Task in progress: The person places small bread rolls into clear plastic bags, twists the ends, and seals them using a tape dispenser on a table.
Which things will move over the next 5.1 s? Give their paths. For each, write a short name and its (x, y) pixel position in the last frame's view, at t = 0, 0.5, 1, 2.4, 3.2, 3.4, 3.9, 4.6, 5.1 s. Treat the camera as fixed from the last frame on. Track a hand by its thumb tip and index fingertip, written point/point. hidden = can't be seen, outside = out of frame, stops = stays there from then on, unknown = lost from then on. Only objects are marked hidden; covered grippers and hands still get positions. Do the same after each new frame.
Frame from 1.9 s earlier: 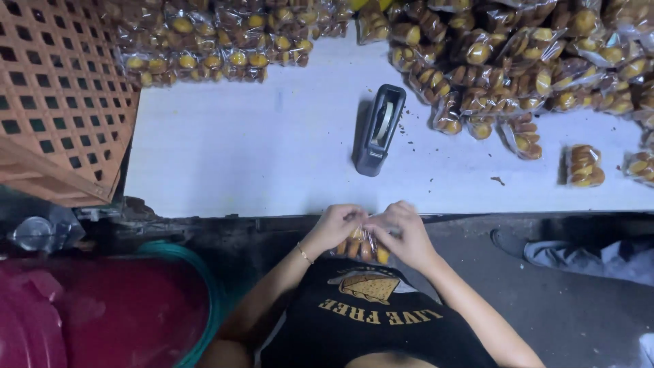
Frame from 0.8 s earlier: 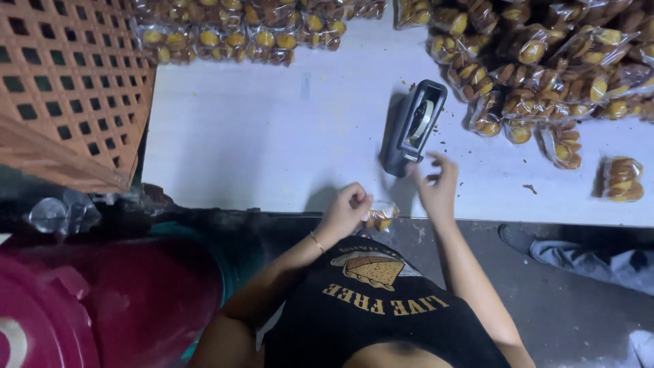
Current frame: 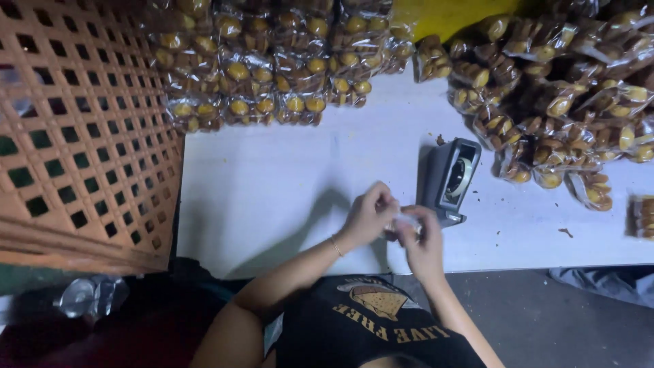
clear bag of bread rolls: (400, 225) (404, 259) hidden hidden hidden hidden hidden hidden hidden
clear bag of bread rolls: hidden outside (446, 258) (438, 304) (415, 245) (409, 237) (388, 245) hidden hidden
clear bag of bread rolls: hidden hidden hidden hidden hidden hidden (378, 48) (449, 230) (454, 310)
left hand: (395, 205)/(388, 202) outside (447, 231)/(426, 190) (441, 301)/(432, 271) (408, 228)/(402, 229) (401, 219)/(396, 220) (398, 66)/(384, 58) (433, 205)/(439, 189) (462, 297)/(452, 286)
right hand: (397, 223)/(403, 214) (413, 257)/(409, 245) (458, 240)/(466, 231) (445, 305)/(445, 302) (456, 233)/(463, 233) (426, 238)/(426, 238) (392, 246)/(396, 236) (449, 233)/(453, 215) (474, 282)/(455, 263)

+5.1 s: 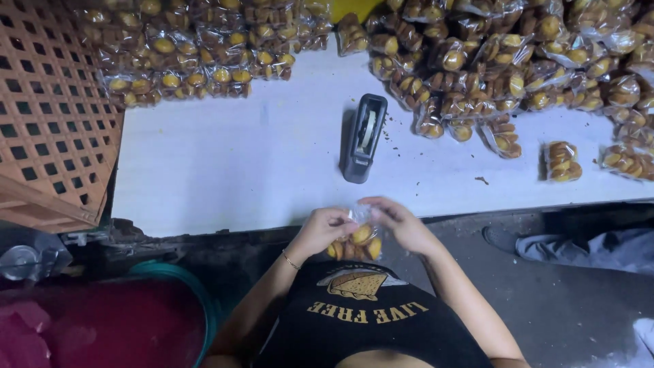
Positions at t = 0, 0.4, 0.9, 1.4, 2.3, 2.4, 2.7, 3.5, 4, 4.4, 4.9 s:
clear bag of bread rolls: (356, 241) (360, 260) (358, 245) (332, 191) (309, 202) (332, 195) hidden hidden hidden hidden hidden
clear bag of bread rolls: hidden hidden hidden hidden outside outside (348, 133) (359, 222) (357, 245) (347, 228) (319, 183)
left hand: (362, 228)/(357, 222) (371, 252)/(365, 241) (349, 225)/(342, 224) (322, 178)/(318, 173) outside outside (328, 104)/(325, 105) (363, 210)/(358, 208) (359, 245)/(355, 227) (345, 213)/(335, 213) (313, 165)/(309, 160)
right hand: (370, 212)/(357, 199) (368, 250)/(363, 235) (358, 222)/(370, 218) (369, 178)/(374, 180) (317, 199)/(322, 189) (339, 197)/(340, 182) (362, 147)/(403, 123) (377, 194)/(369, 179) (361, 241)/(357, 240) (350, 204)/(366, 200) (360, 178)/(363, 179)

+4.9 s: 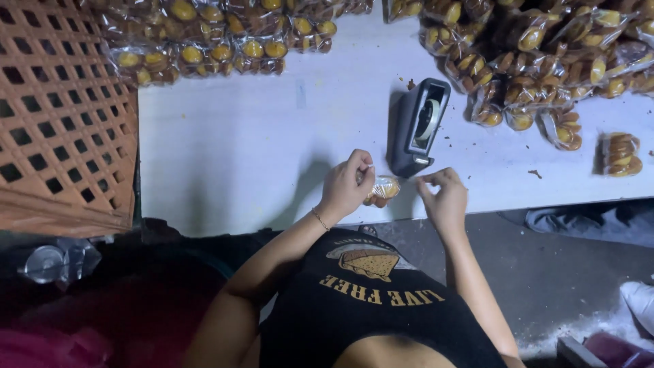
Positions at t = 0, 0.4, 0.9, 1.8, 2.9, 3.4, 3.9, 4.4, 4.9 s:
clear bag of bread rolls: (381, 190) (383, 175) (355, 210) hidden hidden hidden hidden hidden hidden
clear bag of bread rolls: hidden hidden outside (423, 240) (406, 249) (389, 194) (389, 178) (366, 211) hidden
clear bag of bread rolls: (312, 35) (312, 35) (312, 35) (312, 35) (312, 35) (312, 35) (312, 35) (317, 33) (389, 178)
left hand: (374, 170)/(369, 164) (379, 175)/(378, 173) outside (430, 209)/(421, 206) (409, 233)/(401, 232) (382, 179)/(374, 174) (387, 174)/(389, 169) (305, 18)/(302, 24) (368, 152)/(365, 152)
right hand: (420, 181)/(423, 182) (382, 162)/(392, 156) (360, 207)/(362, 193) (429, 241)/(423, 229) (412, 228)/(415, 239) (416, 169)/(425, 174) (390, 164)/(395, 148) (366, 206)/(368, 191) (383, 180)/(387, 171)

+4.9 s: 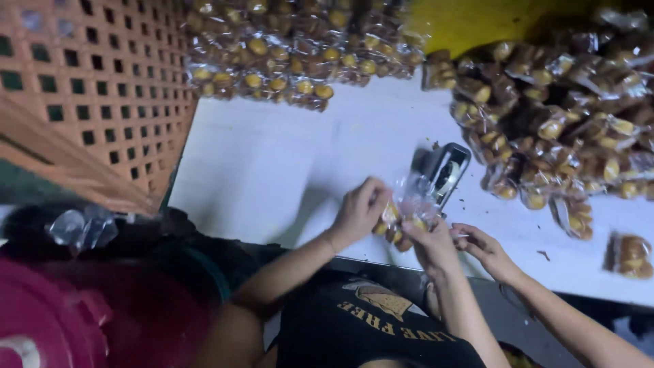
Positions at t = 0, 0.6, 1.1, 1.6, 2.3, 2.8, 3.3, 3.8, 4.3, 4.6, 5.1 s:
clear bag of bread rolls: (403, 220) (354, 275) (341, 280) (352, 260) (326, 222) (329, 216) (324, 214) (325, 216) (340, 199) (334, 183) (316, 202)
left hand: (389, 193)/(385, 192) (351, 256)/(348, 249) (345, 274)/(336, 250) (348, 240)/(338, 241) (318, 206)/(307, 210) (319, 201)/(308, 206) (314, 197)/(304, 204) (316, 199)/(306, 205) (335, 182)/(331, 175) (343, 191)/(340, 189) outside/(301, 14)
right hand: (397, 221)/(402, 214) (374, 238)/(362, 224) (345, 273)/(341, 269) (368, 241)/(383, 235) (374, 227)/(376, 225) (373, 227)/(375, 221) (372, 228)/(371, 227) (456, 199)/(460, 207) (357, 198)/(352, 204) (347, 182)/(355, 165) (322, 214)/(328, 204)

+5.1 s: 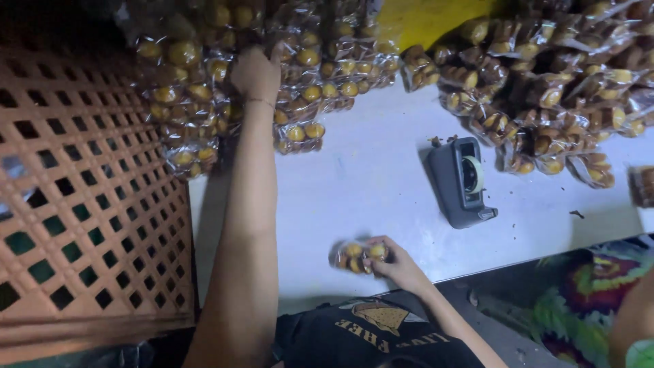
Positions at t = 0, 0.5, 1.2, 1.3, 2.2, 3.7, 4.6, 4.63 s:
dark gray tape dispenser: (460, 182) (460, 182) (460, 182) (460, 182) (459, 175) (433, 178) stops
clear bag of bread rolls: (264, 59) (398, 183) (418, 295) (415, 309) (403, 300) (402, 158) (394, 239) (393, 240)
left hand: (282, 43)/(268, 65) (382, 156)/(377, 159) (419, 290)/(416, 284) (416, 297)/(411, 290) (392, 282)/(383, 287) (425, 170)/(453, 163) (388, 218)/(389, 196) (387, 218)/(388, 196)
right hand: (367, 263)/(366, 247) (441, 194)/(445, 158) (412, 271)/(414, 256) (420, 285)/(419, 279) (456, 212)/(483, 199) (422, 218)/(419, 227) (409, 236)/(404, 241) (406, 235)/(404, 232)

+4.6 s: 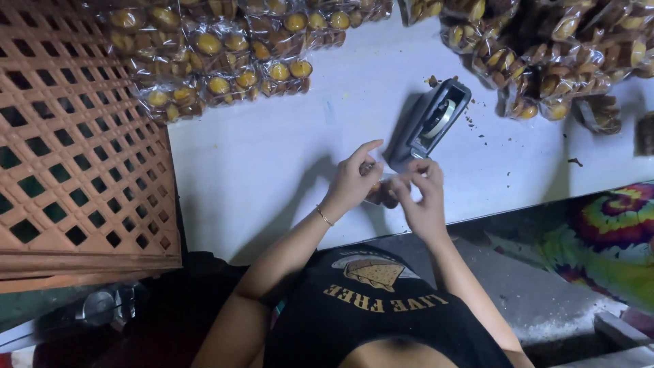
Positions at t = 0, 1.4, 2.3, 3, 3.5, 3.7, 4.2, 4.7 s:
clear bag of bread rolls: hidden (372, 190) (400, 252) (395, 255) (381, 246) (387, 244) (387, 212) (382, 192)
left hand: (379, 167)/(381, 144) (355, 172)/(348, 171) (396, 234)/(391, 229) (398, 243)/(393, 236) (393, 245)/(388, 229) (388, 245)/(383, 239) (380, 196)/(372, 192) (374, 175)/(372, 167)
right hand: (397, 183)/(396, 181) (386, 172)/(384, 163) (404, 235)/(389, 226) (396, 243)/(396, 236) (392, 236)/(391, 229) (392, 241)/(389, 238) (426, 144)/(427, 154) (395, 190)/(392, 189)

